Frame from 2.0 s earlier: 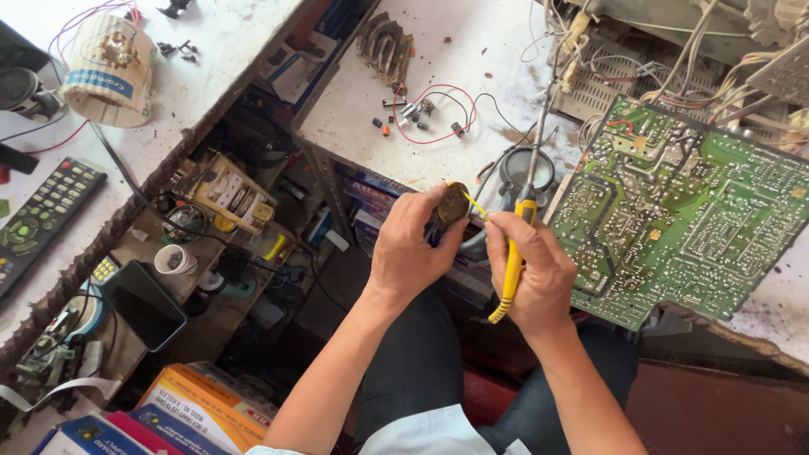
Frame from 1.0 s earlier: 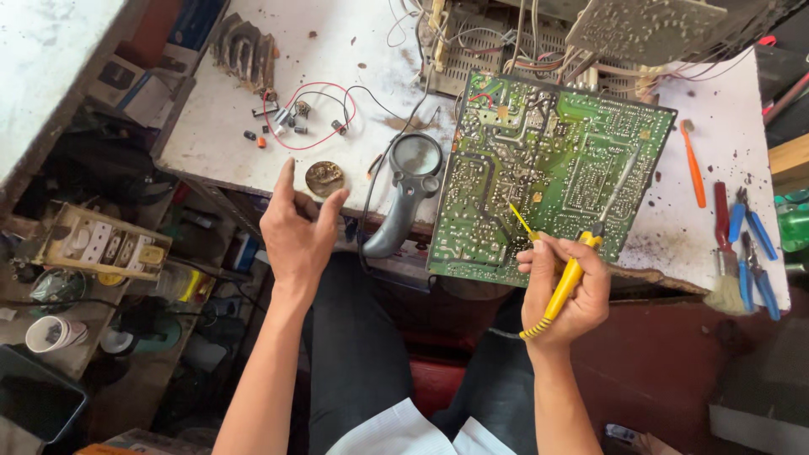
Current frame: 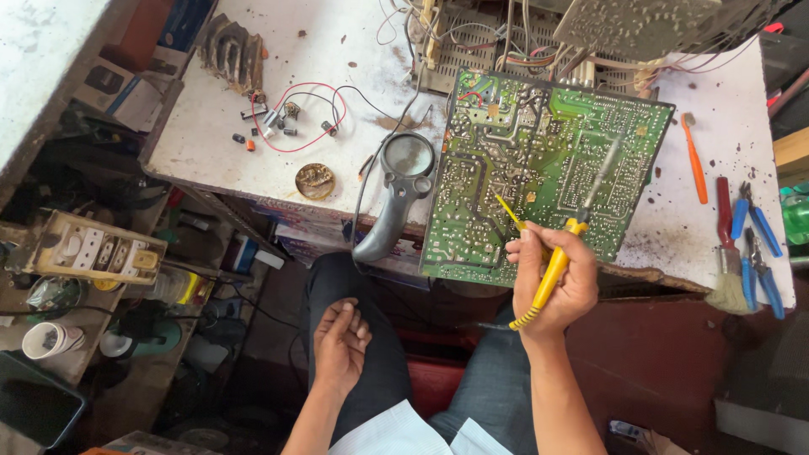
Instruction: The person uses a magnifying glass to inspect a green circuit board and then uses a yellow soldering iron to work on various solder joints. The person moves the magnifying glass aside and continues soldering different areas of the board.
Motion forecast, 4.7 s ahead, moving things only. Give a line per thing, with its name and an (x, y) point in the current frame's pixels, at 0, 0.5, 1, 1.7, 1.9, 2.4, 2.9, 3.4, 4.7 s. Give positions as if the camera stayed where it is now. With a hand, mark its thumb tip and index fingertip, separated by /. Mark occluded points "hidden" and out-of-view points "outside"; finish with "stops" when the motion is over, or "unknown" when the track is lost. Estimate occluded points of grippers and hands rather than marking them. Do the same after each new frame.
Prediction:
yellow soldering iron: (571, 231) (560, 243) (560, 244) (566, 226) (586, 236) (610, 256) (745, 270) (576, 240) (400, 193)
small yellow screwdriver: (518, 224) (510, 234) (509, 235) (516, 218) (530, 225) (553, 233) (669, 243) (518, 230) (363, 200)
small round flux tin: (315, 181) (315, 181) (315, 181) (315, 181) (315, 181) (315, 181) (315, 181) (315, 181) (334, 193)
left hand: (348, 306)/(354, 303) (348, 300)/(353, 299) (347, 302)/(353, 301) (347, 301)/(352, 300) (347, 301)/(352, 302) (344, 303)/(348, 302) (290, 264)/(290, 263) (296, 286)/(295, 283) (346, 215)/(280, 158)
right hand: (528, 237)/(547, 230) (518, 249)/(536, 242) (519, 251)/(538, 246) (526, 233)/(543, 226) (541, 241)/(564, 235) (567, 257)/(587, 256) (682, 256)/(707, 264) (529, 242)/(550, 240) (373, 209)/(373, 200)

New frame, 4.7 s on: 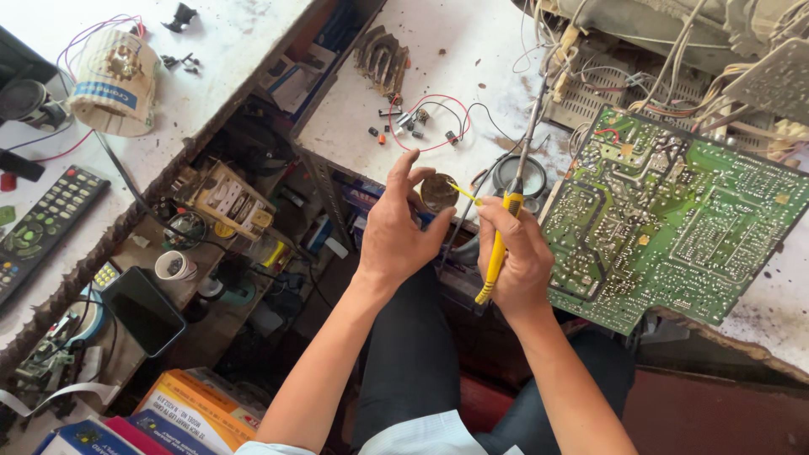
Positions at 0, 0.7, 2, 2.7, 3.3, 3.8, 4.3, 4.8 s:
yellow soldering iron: (512, 205) outside (658, 324) (651, 324) (648, 323) (648, 324) (649, 325) (657, 326)
small yellow screwdriver: (478, 202) (765, 319) outside stops
small round flux tin: (439, 192) (411, 171) stops
left hand: (451, 214)/(411, 149) (431, 182)/(400, 136) (467, 325)/(467, 326) stops
right hand: (480, 213)/(487, 205) (766, 329)/(796, 346) (688, 336)/(675, 322) (672, 336)/(666, 320) (667, 335)/(663, 319) (667, 337)/(663, 319) (669, 337)/(664, 320) (679, 338)/(671, 322)

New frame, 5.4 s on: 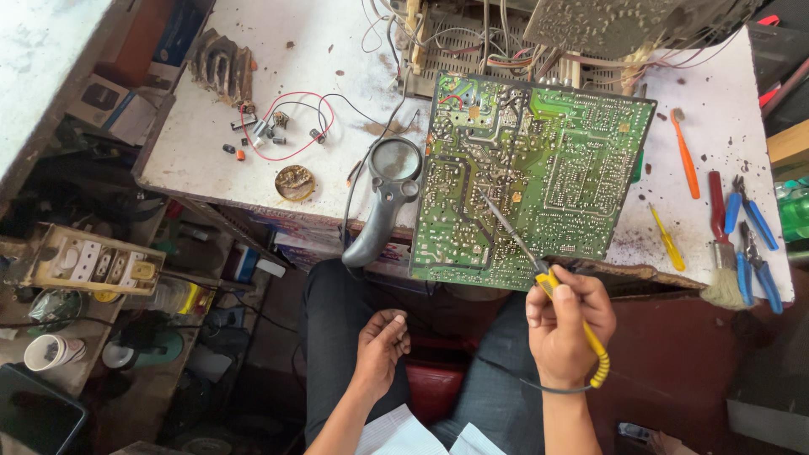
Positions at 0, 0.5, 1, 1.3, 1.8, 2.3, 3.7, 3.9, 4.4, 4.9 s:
yellow soldering iron: (546, 281) (516, 292) (508, 291) (548, 285) (548, 280) (547, 282) (550, 283) (548, 282) stops
right hand: (562, 289)/(558, 274) (514, 300)/(525, 284) (504, 298)/(517, 284) (558, 295)/(559, 282) (565, 284)/(557, 274) (564, 288)/(557, 277) (566, 288)/(562, 279) (565, 287)/(560, 280) (561, 288)/(557, 278) (556, 286)/(554, 273)

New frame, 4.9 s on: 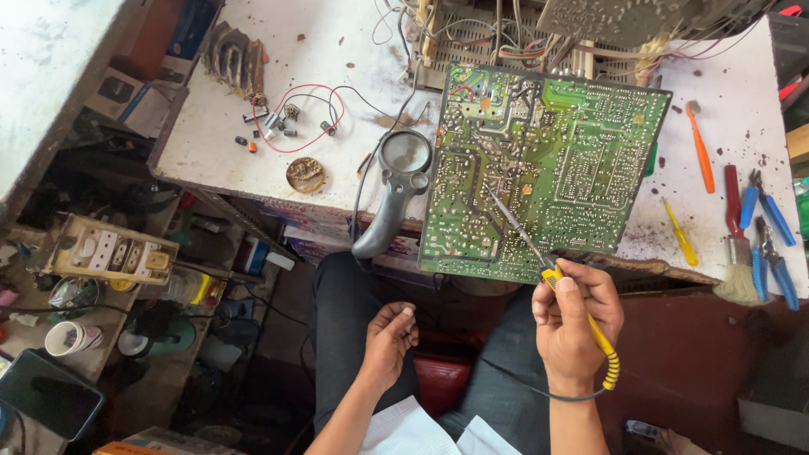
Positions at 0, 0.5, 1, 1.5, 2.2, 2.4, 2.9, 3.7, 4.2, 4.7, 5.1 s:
yellow soldering iron: (552, 276) (555, 280) (570, 284) (765, 254) (593, 267) (548, 242) (553, 238) (549, 252) (741, 261) (650, 290) (545, 267)
small yellow screwdriver: (681, 234) (681, 234) (681, 234) (681, 234) (529, 249) (490, 224) (496, 217) (489, 233) (689, 242) stops
right hand: (566, 282)/(564, 268) (570, 285)/(565, 271) (590, 289)/(584, 274) (727, 253)/(741, 247) (538, 274)/(573, 269) (499, 244)/(525, 243) (502, 239)/(531, 240) (489, 250)/(523, 250) (686, 259)/(707, 259) (674, 313)/(666, 279) (564, 276)/(554, 255)

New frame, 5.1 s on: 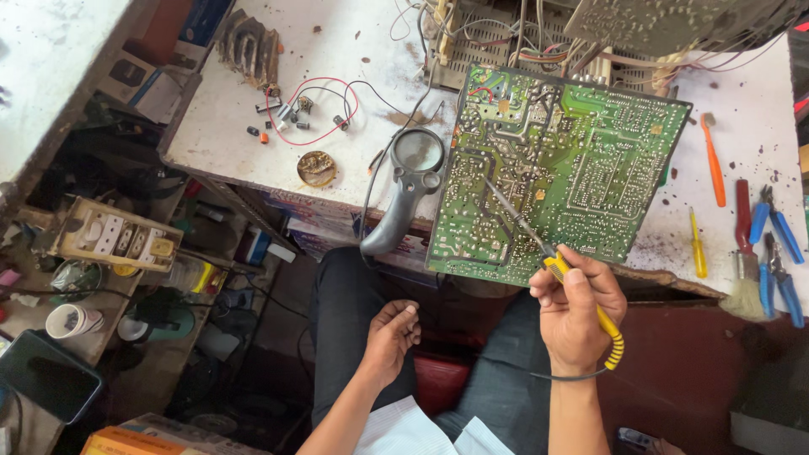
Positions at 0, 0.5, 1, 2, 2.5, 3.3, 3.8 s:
yellow soldering iron: (556, 265) (557, 264) (556, 264) (742, 300) (711, 308) (726, 316) (732, 317)
right hand: (575, 274)/(566, 254) (579, 270)/(562, 253) (578, 269)/(563, 253) (776, 315)/(763, 299) (719, 309)/(719, 295) (739, 318)/(736, 306) (744, 320)/(742, 308)

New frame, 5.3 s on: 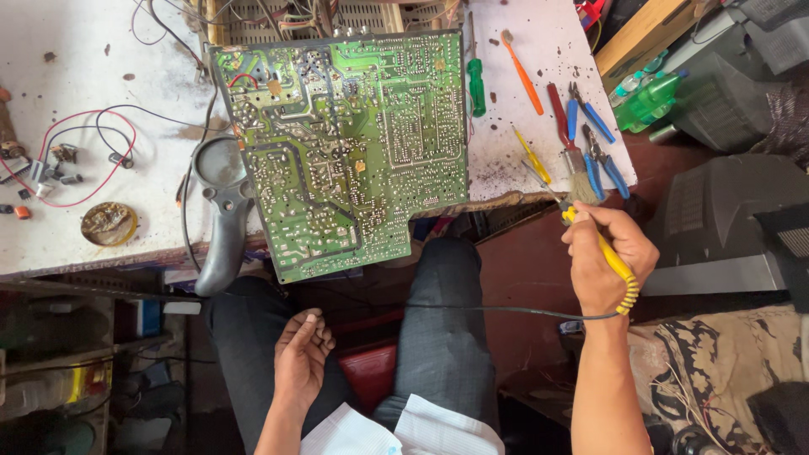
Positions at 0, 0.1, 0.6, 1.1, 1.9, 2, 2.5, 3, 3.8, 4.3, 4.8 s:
yellow soldering iron: (574, 216) (576, 217) (558, 233) (407, 224) (411, 227) (409, 228) (409, 228) (409, 228) (413, 228) (413, 230) (410, 236)
right hand: (582, 215)/(578, 205) (586, 214)/(580, 206) (577, 236)/(565, 240) (425, 221)/(411, 213) (429, 221)/(415, 212) (428, 224)/(415, 213) (428, 222)/(414, 213) (429, 222)/(415, 213) (431, 221)/(418, 215) (431, 225)/(417, 216) (429, 228)/(414, 225)

